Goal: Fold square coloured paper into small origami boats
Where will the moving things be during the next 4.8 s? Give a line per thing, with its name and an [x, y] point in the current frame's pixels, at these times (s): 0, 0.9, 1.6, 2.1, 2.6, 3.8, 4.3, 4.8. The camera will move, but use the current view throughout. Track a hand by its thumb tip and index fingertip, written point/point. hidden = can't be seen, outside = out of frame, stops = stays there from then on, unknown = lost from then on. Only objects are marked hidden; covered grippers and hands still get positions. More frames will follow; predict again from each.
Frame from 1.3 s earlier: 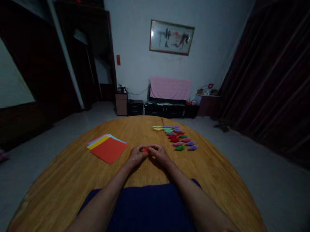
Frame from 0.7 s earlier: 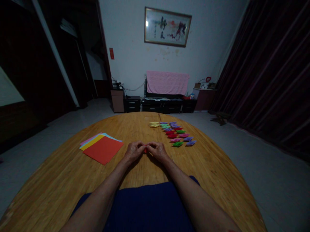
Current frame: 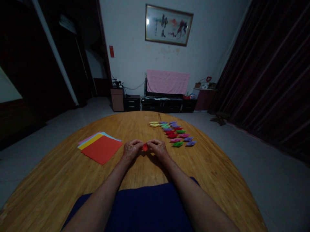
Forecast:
red origami boat: [145, 148] [146, 146] [145, 146] [146, 144] [146, 145] [149, 147] [148, 143] [148, 146]
left hand: [144, 144]/[143, 145] [143, 141]/[142, 142] [142, 141]/[142, 143] [143, 141]/[142, 143] [143, 142]/[143, 142] [151, 150]/[150, 149] [147, 147]/[144, 151] [147, 150]/[147, 152]
right hand: [147, 143]/[147, 144] [149, 144]/[147, 144] [146, 144]/[147, 142] [148, 143]/[148, 140] [147, 144]/[147, 140] [150, 145]/[149, 143] [148, 147]/[148, 139] [148, 154]/[147, 148]

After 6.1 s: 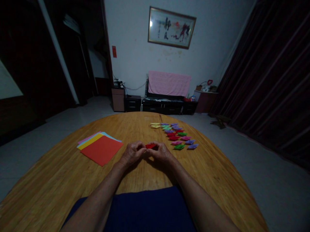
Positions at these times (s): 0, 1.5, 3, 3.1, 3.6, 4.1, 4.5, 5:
right hand: [147, 151]/[146, 148] [147, 148]/[148, 147] [149, 146]/[148, 146] [149, 145]/[148, 145] [148, 146]/[148, 145] [147, 149]/[148, 149] [147, 147]/[147, 150] [150, 148]/[150, 153]

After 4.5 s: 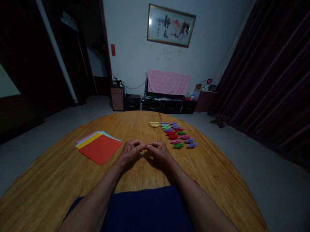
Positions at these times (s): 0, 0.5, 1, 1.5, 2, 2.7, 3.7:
left hand: [145, 146]/[144, 149] [147, 145]/[144, 149] [143, 147]/[141, 149] [146, 144]/[144, 149] [147, 148]/[145, 150] [144, 145]/[144, 144] [138, 150]/[140, 150]
right hand: [146, 146]/[146, 149] [149, 146]/[150, 152] [146, 151]/[144, 144] [147, 147]/[145, 146] [146, 148]/[144, 148] [149, 144]/[150, 139] [149, 149]/[145, 149]

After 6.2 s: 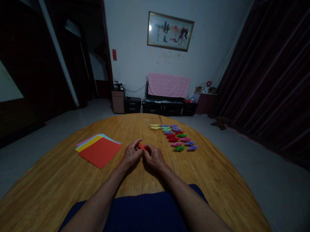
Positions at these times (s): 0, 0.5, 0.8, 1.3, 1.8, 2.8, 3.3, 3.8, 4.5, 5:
red origami boat: [142, 147] [142, 147] [142, 147] [142, 146] [142, 146] [142, 147] [144, 151] stops
right hand: [145, 151]/[142, 149] [145, 151]/[142, 149] [144, 150]/[142, 149] [144, 150]/[141, 147] [144, 151]/[141, 147] [147, 148]/[145, 148] [150, 152]/[148, 152] [150, 153]/[148, 155] [157, 152]/[154, 152] [156, 151]/[154, 153]

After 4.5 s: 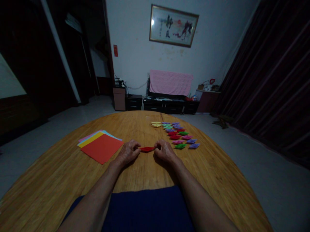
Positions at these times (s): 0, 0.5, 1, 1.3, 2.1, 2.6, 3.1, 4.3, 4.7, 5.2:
red origami boat: [147, 150] [147, 149] [147, 149] [148, 147] [153, 132] [156, 130] stops
left hand: [139, 149]/[140, 148] [139, 148]/[140, 151] [139, 148]/[140, 151] [140, 146]/[141, 148] [146, 132]/[147, 132] [149, 129]/[150, 129] [151, 127]/[151, 127] stops
right hand: [158, 149]/[155, 149] [157, 148]/[155, 150] [158, 148]/[154, 148] [160, 146]/[156, 144] [158, 140]/[154, 139] [158, 137]/[155, 137] stops

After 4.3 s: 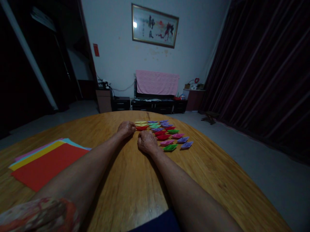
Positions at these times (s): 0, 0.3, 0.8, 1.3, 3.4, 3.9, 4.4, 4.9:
right hand: [141, 138]/[139, 137] [141, 138]/[139, 137] [141, 139]/[139, 139] [130, 153]/[128, 150] [66, 177]/[70, 168] [66, 178]/[70, 171] [65, 178]/[72, 173] [58, 181]/[79, 162]

